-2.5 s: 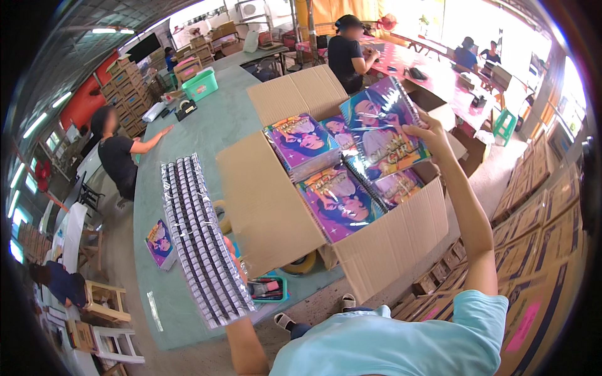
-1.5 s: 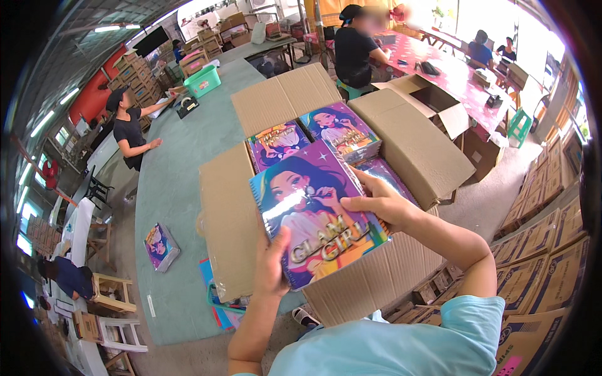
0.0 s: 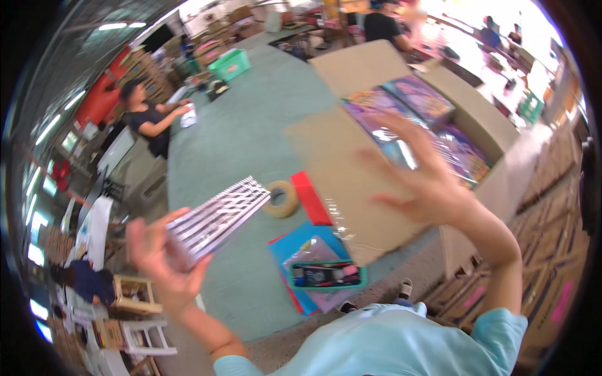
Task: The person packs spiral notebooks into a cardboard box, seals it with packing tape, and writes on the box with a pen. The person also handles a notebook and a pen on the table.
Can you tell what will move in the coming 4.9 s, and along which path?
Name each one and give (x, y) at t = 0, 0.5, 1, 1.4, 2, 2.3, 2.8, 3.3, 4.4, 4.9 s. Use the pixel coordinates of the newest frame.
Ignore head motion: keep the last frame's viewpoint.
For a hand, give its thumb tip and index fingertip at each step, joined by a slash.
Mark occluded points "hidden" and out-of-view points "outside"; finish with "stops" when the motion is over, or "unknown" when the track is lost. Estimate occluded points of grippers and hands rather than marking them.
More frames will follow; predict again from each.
pack of Glam Girl spiral notebooks: (216, 222) (499, 115) (454, 143) (444, 120) (444, 120) (444, 120) (444, 120) hidden hidden hidden
cardboard box: (404, 160) (404, 160) (414, 163) (432, 152) (413, 148) (401, 144) (426, 144) (407, 158) (395, 160) (405, 160)
left hand: (207, 252)/(157, 211) (436, 292)/(441, 266) (408, 233)/(381, 214) (450, 205)/(403, 192) (425, 205)/(389, 213) (422, 208)/(388, 215) (428, 180)/(407, 156) (382, 123)/(353, 110) (378, 86)/(371, 87) (388, 89)/(374, 86)
right hand: (389, 195)/(372, 152) (523, 118)/(527, 83) (481, 158)/(468, 134) (545, 120)/(538, 110) (373, 52)/(348, 47) (398, 26)/(380, 37) (488, 84)/(483, 74) (427, 106)/(416, 88) (499, 143)/(490, 123) (436, 103)/(434, 81)

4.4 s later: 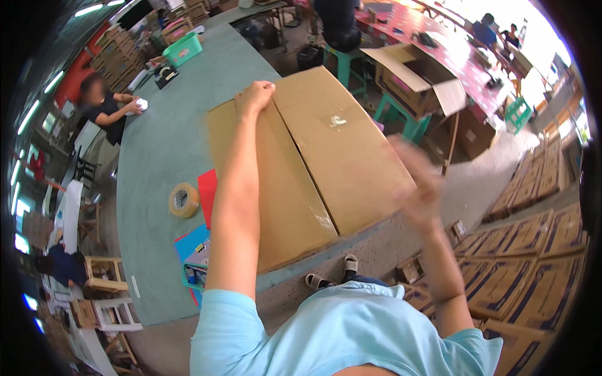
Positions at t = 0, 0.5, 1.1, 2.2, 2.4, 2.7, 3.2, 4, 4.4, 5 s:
cardboard box: (306, 164) (312, 166) (329, 163) (325, 167) (321, 166) (308, 171) (306, 176) (306, 176) (308, 183) (315, 168)
blue tape dispenser with tape roll: (237, 251) (237, 251) (237, 251) (282, 324) (325, 307) (286, 145) (288, 144) (287, 114) (299, 110) (351, 247)
left hand: (275, 84)/(273, 85) (286, 87)/(276, 84) (293, 77)/(289, 82) (290, 76)/(287, 80) (285, 76)/(283, 79) (288, 81)/(289, 73) (260, 46)/(278, 97) (270, 66)/(271, 66) (280, 85)/(279, 86) (289, 72)/(288, 89)
right hand: (393, 184)/(389, 148) (343, 106)/(348, 76) (266, 284)/(262, 273) (282, 340)/(296, 318) (309, 346)/(365, 331) (294, 163)/(300, 115) (294, 167)/(294, 119) (264, 95)/(279, 81) (270, 86)/(292, 81) (330, 230)/(344, 198)

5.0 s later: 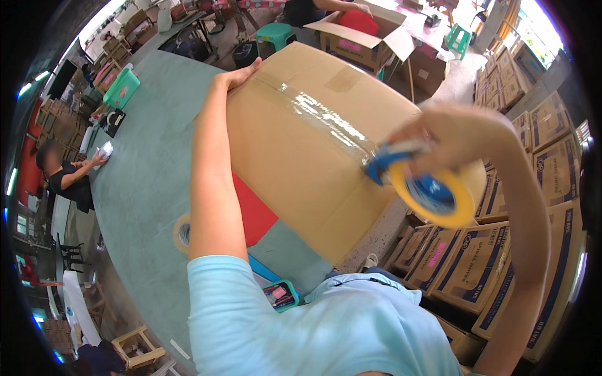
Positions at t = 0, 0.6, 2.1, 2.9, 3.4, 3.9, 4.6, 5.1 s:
blue tape dispenser with tape roll: (428, 183) (390, 226) (435, 248) (413, 112) (406, 115) stops
strip of clear packing tape: hidden hidden (338, 216) (429, 155) (206, 86) (183, 136) (207, 122) (220, 121)
left hand: (258, 59)/(256, 79) (373, 243)/(400, 193) (278, 196)/(287, 187) (392, 123)/outside (211, 147)/(146, 81) (175, 148)/(179, 144) (198, 105)/(209, 105) (236, 92)/(245, 99)
right hand: (411, 175)/(398, 146) (393, 247)/(394, 219) (452, 280)/(446, 253) (416, 164)/(403, 134) (242, 106)/(241, 93) (186, 124)/(191, 118) (213, 146)/(208, 144) (207, 144)/(198, 141)

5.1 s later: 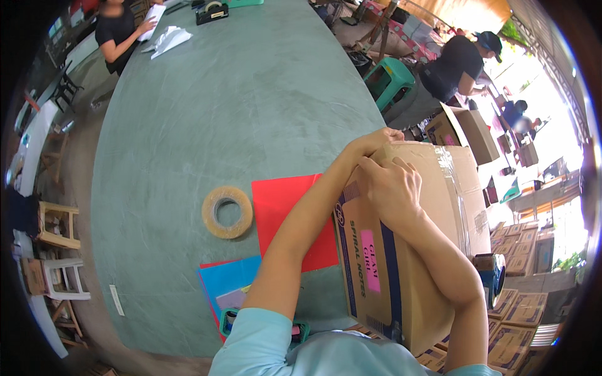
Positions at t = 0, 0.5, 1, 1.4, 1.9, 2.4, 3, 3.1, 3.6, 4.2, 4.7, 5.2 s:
blue tape dispenser with tape roll: (490, 278) (490, 278) (490, 278) (486, 262) (307, 344) (313, 255) (314, 262) (314, 262) (315, 258) (316, 298) (319, 322) (319, 322)
teal stationery tray: (263, 328) (263, 328) (263, 328) (263, 328) (263, 328) (263, 328) (251, 307) (235, 298) (206, 292) stops
stack of blue and red sheets with plastic pouch: (230, 290) (230, 290) (230, 290) (230, 290) (230, 290) (230, 290) (242, 291) (226, 284) (203, 275) stops
red paper sheets: (293, 221) (293, 221) (293, 221) (293, 221) (293, 221) (293, 221) (293, 221) (293, 221) (293, 221) (295, 222) (296, 239) (296, 239)
small pink and grey stamp: (295, 331) (295, 331) (295, 331) (295, 331) (295, 331) (295, 331) (295, 331) (295, 331) hidden hidden hidden (281, 322)
strip of clear packing tape: (381, 152) (369, 147) (377, 148) hidden hidden hidden hidden hidden hidden hidden hidden hidden
left hand: (404, 136)/(404, 149) (373, 125)/(375, 147) (373, 163)/(362, 134) (368, 324)/(357, 270) (253, 344)/(225, 350) (247, 328)/(214, 326) (232, 310)/(219, 303) (218, 301)/(206, 294) (267, 275)/(253, 256) (290, 227)/(271, 215) (200, 317)/(188, 310) (196, 270)/(192, 269)
right hand: (373, 176)/(365, 161) (369, 180)/(367, 155) (479, 307)/(501, 281) (483, 299)/(507, 281) (330, 361)/(327, 338) (297, 288)/(299, 273) (271, 308)/(272, 297) (254, 297)/(256, 287) (307, 277)/(319, 260) (322, 311)/(325, 298) (237, 305)/(235, 297) (278, 340)/(284, 329)

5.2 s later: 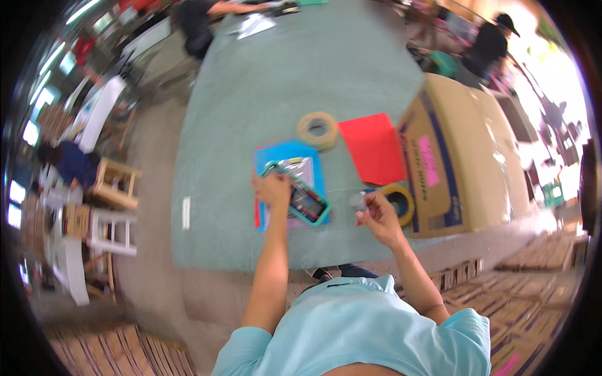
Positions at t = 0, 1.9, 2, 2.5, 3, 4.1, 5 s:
small pink and grey stamp: (359, 203) (525, 169) (518, 165) (522, 148) (487, 200) (486, 216) (454, 241)
clear stamp cap: hidden (500, 215) (499, 223) (510, 253) (464, 249) (502, 232) hidden
blue and white pen: hidden (497, 237) (494, 246) (510, 261) (468, 264) (501, 244) (475, 179)
left hand: (283, 177)/(278, 178) (511, 220)/(492, 196) (509, 228)/(492, 209) (517, 251)/(505, 243) (472, 258)/(454, 242) (504, 243)/(500, 219) (479, 224)/(467, 217)
right hand: (356, 215)/(362, 207) (535, 166)/(535, 167) (526, 160)/(527, 161) (535, 149)/(530, 145) (502, 204)/(500, 195) (505, 239)/(498, 224) (468, 213)/(471, 200)

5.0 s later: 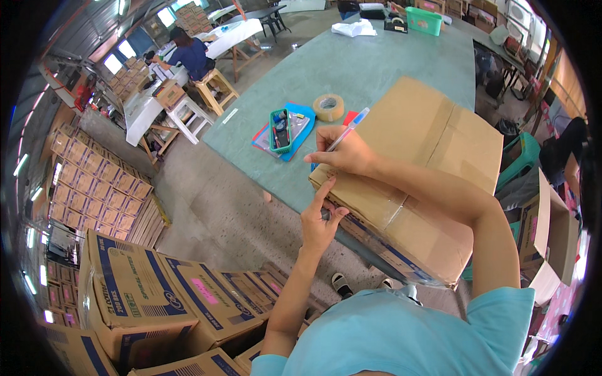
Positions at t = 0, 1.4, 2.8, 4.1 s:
small pink and grey stamp: (325, 213) (328, 213) (325, 215) (289, 130)
blue and white pen: (342, 135) (359, 134) (356, 129) (309, 98)
left hand: (350, 209)/(333, 180) (352, 211)/(332, 180) (352, 210)/(330, 179) (277, 130)/(268, 122)
right hand: (309, 152)/(329, 152) (331, 152)/(350, 155) (337, 151)/(351, 151) (312, 107)/(322, 112)

